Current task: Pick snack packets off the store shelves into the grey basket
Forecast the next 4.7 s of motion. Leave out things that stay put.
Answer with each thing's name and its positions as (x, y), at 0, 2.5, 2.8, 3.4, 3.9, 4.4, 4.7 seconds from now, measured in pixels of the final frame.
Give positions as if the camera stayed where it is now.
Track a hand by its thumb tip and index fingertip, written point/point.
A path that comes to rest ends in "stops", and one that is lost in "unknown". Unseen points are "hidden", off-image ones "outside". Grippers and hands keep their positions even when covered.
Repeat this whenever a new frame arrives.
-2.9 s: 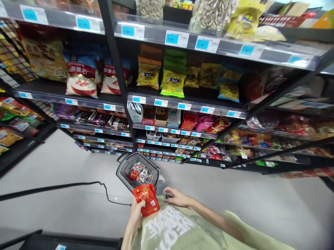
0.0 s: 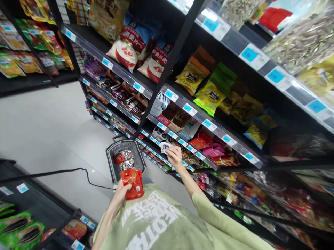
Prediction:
red snack packet: (133, 184) (118, 182) (120, 173) (157, 190) (185, 205) (206, 207) (194, 204)
red snack packet: (131, 183) (116, 181) (118, 172) (156, 188) (184, 203) (203, 210) (190, 203)
left hand: (131, 187)/(132, 179) (117, 183)/(118, 179) (116, 176)/(118, 170) (153, 194)/(156, 181) (184, 209)/(183, 196) (203, 215)/(203, 194) (191, 208)/(188, 189)

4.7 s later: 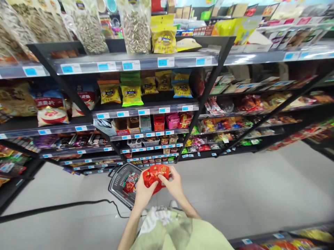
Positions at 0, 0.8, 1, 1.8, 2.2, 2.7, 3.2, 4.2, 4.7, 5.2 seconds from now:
red snack packet: (158, 176) (162, 179) (162, 180) (164, 187) (163, 189) (162, 186) (163, 171) (175, 173) (156, 173) (161, 182)
red snack packet: (154, 178) (159, 180) (160, 180) (162, 186) (161, 188) (159, 183) (162, 171) (151, 183) (153, 174) (154, 178)
left hand: (157, 181)/(151, 171) (159, 176)/(155, 170) (161, 178)/(158, 170) (163, 182)/(161, 175) (163, 184)/(160, 177) (160, 181)/(157, 174) (162, 182)/(160, 173) (153, 178)/(153, 176) (151, 175)/(155, 171) (157, 180)/(154, 174)
right hand: (160, 176)/(162, 172) (164, 178)/(164, 168) (169, 174)/(167, 178) (171, 177)/(171, 180) (170, 177)/(171, 181) (166, 187)/(164, 182) (164, 179)/(165, 175) (175, 176)/(177, 175) (157, 189)/(156, 178) (162, 182)/(165, 178)

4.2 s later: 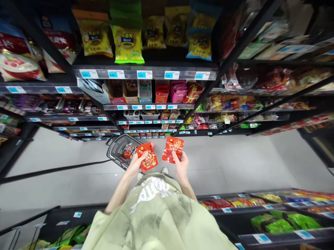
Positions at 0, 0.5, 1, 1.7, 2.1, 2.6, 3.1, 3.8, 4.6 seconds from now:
red snack packet: (173, 149) (153, 148) (157, 157) (167, 152) (164, 152) (173, 157) (184, 162) (172, 119) hidden
red snack packet: (147, 157) (149, 149) (150, 153) (148, 153) (154, 158) (170, 159) (169, 162) (161, 139) (147, 131)
left hand: (149, 152)/(149, 150) (148, 151)/(151, 146) (154, 155)/(151, 148) (145, 149)/(146, 147) (152, 151)/(153, 149) (170, 156)/(169, 155) (173, 162)/(165, 163) (160, 139)/(157, 135) (146, 132)/(145, 128)
right hand: (173, 152)/(175, 151) (153, 164)/(152, 154) (158, 157)/(162, 153) (169, 151)/(172, 151) (167, 153)/(166, 152) (174, 160)/(173, 156) (187, 161)/(185, 155) (178, 122)/(179, 115) (170, 86)/(167, 85)

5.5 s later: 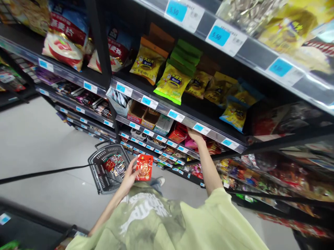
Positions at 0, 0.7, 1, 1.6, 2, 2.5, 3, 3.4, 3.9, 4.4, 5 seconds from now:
red snack packet: (144, 167) (157, 163) (157, 165) (156, 164) (157, 165) (158, 166) (157, 165) (154, 163) (154, 163) (154, 164) (157, 169)
left hand: (141, 168)/(138, 157) (156, 166)/(154, 160) (156, 166)/(154, 159) (155, 165)/(152, 158) (156, 165)/(152, 157) (157, 168)/(152, 159) (158, 179)/(157, 163) (152, 165)/(151, 159) (152, 164)/(151, 159) (156, 169)/(153, 165) (155, 173)/(152, 168)
right hand: (186, 126)/(186, 123) (156, 168)/(156, 164) (161, 165)/(157, 167) (161, 164)/(157, 168) (165, 163)/(160, 171) (165, 164)/(160, 173) (164, 166)/(158, 170) (162, 164)/(163, 171) (162, 165)/(161, 171) (162, 165)/(161, 173) (161, 174)/(165, 160)

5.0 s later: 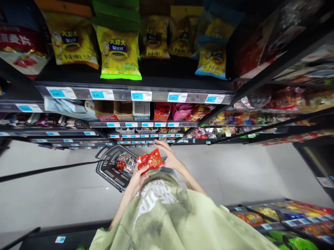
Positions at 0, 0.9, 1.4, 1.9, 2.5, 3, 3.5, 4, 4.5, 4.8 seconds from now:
red snack packet: (150, 160) (156, 159) (156, 158) (177, 129) hidden hidden hidden hidden hidden hidden
left hand: (149, 165)/(146, 161) (153, 166)/(152, 160) (153, 164)/(152, 158) (148, 162)/(151, 157) (141, 167)/(146, 163) (143, 168)/(147, 164) (143, 170)/(147, 166) (148, 171)/(151, 166) (152, 170)/(152, 162) (152, 176)/(152, 169)
right hand: (155, 164)/(153, 149) (161, 147)/(162, 155) (160, 152)/(159, 154) (179, 132)/(172, 127) (171, 103)/(166, 100) unknown

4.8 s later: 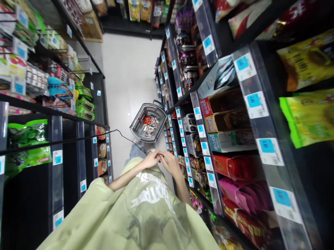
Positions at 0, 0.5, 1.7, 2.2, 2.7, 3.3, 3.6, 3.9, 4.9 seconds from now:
red snack packet: (147, 120) (147, 120) (147, 120) (150, 119) (148, 122) (148, 125) (149, 128) (147, 129) hidden
left hand: (159, 158)/(164, 156) (138, 149)/(144, 147) (134, 127)/(132, 124) (135, 128)/(134, 126) (135, 128)/(134, 126) (133, 129)/(134, 125) (128, 132)/(130, 130) (123, 138)/(126, 137) unknown
right hand: (161, 156)/(157, 154) (140, 146)/(136, 145) (148, 123)/(151, 122) (148, 120)/(151, 119) (149, 121)/(150, 121) (150, 127)/(150, 126) (151, 128)/(152, 128) (149, 131)/(149, 130) unknown

